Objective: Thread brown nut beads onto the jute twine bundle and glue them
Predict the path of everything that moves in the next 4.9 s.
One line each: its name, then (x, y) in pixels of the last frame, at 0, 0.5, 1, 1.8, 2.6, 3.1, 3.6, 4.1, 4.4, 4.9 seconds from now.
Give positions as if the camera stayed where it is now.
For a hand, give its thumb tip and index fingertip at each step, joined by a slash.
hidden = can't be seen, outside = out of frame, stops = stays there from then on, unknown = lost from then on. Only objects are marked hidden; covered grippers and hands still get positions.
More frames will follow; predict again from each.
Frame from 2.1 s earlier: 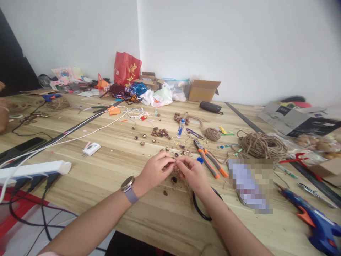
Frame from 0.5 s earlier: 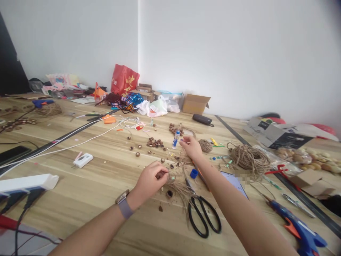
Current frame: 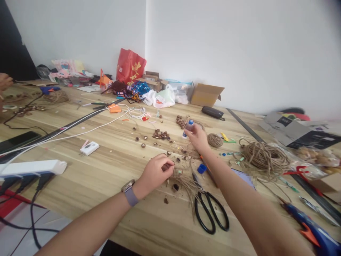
small blue and white glue bottle: (188, 129) (193, 161) (186, 162) (184, 162) (184, 161) (188, 156) (187, 132) (184, 132) stops
left hand: (171, 166)/(174, 168) (172, 168)/(172, 164) (172, 167)/(175, 163) (172, 168)/(177, 164) (173, 169)/(177, 165) (173, 166)/(176, 161) (172, 166)/(176, 161) (171, 165)/(175, 159) (172, 167)/(176, 160) (170, 165)/(173, 158)
right hand: (185, 131)/(185, 128) (194, 164)/(187, 157) (191, 164)/(184, 157) (192, 162)/(184, 157) (192, 159)/(185, 157) (192, 158)/(187, 153) (184, 131)/(184, 129) (186, 136)/(186, 134) (185, 166)/(183, 165) (172, 142)/(174, 139)

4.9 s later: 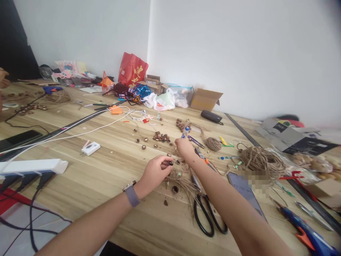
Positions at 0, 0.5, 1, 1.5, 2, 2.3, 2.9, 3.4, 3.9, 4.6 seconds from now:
thin wooden stick: hidden hidden hidden hidden hidden (340, 225) (189, 172) (188, 169) stops
brown nut bead: (170, 164) (172, 164) (172, 165) (173, 166) (174, 165) (174, 166) (174, 167) stops
left hand: (171, 168)/(174, 161) (172, 167)/(174, 161) (175, 168)/(172, 162) (177, 169)/(171, 161) (177, 170)/(172, 162) (176, 171)/(175, 164) (173, 170)/(178, 163) stops
right hand: (173, 145)/(175, 142) (191, 142)/(192, 144) (317, 194)/(302, 186) outside outside outside/(328, 226) (190, 171)/(185, 170) (187, 168)/(183, 168) stops

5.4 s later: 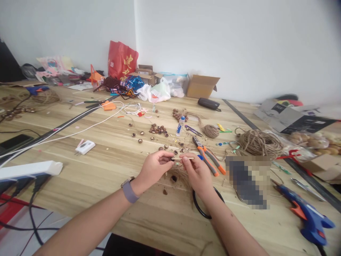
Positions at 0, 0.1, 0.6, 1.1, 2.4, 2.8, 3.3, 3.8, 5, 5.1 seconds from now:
thin wooden stick: (183, 159) (183, 159) (183, 160) (184, 160) (189, 161) stops
left hand: (174, 162)/(174, 156) (174, 163)/(174, 156) (177, 163)/(173, 157) (177, 164)/(174, 157) (181, 166)/(178, 155) (178, 166)/(178, 156) (178, 166)/(179, 159) stops
right hand: (184, 157)/(179, 158) (184, 157)/(179, 158) (183, 158)/(179, 159) (184, 159)/(179, 160) (189, 159)/(184, 162) (187, 160)/(183, 163) (188, 161)/(183, 164) (190, 162)/(186, 165) stops

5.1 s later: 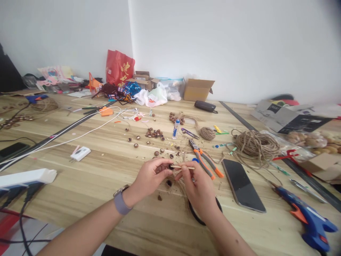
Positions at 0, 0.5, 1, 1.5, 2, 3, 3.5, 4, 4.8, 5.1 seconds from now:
left hand: (173, 171)/(174, 164) (173, 170)/(174, 163) (176, 173)/(174, 158) (174, 170)/(175, 162) (173, 170)/(172, 162) (174, 174)/(172, 167) (176, 175)/(172, 170) (177, 177)/(172, 171) stops

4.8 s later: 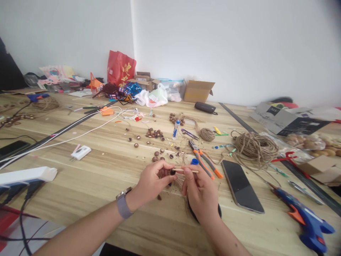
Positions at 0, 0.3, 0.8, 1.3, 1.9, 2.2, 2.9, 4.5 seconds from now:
brown nut bead: (173, 172) (173, 172) (173, 172) (173, 170) (171, 169) (170, 171) (175, 165) (173, 167)
left hand: (177, 177)/(173, 170) (177, 177)/(173, 170) (177, 176)/(173, 171) (176, 176)/(173, 166) (170, 160)/(168, 168) (168, 160)/(169, 174) (168, 162)/(165, 169) (165, 154)/(159, 164)
right hand: (186, 169)/(180, 171) (186, 169)/(180, 171) (185, 169)/(180, 170) (185, 167)/(179, 168) (183, 171)/(176, 173) (183, 174)/(176, 174) (189, 164)/(183, 165) (184, 165)/(179, 167)

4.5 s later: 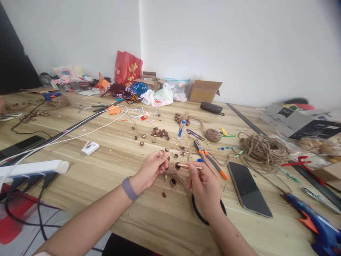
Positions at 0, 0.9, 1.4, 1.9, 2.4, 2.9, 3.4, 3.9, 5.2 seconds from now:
right hand: (190, 164)/(185, 166) (189, 166)/(184, 166) (189, 166)/(184, 167) (190, 167)/(185, 166) (188, 168)/(183, 169) (189, 167)/(182, 166) (185, 170)/(179, 168) (186, 169)/(179, 169) (188, 170)/(181, 168)

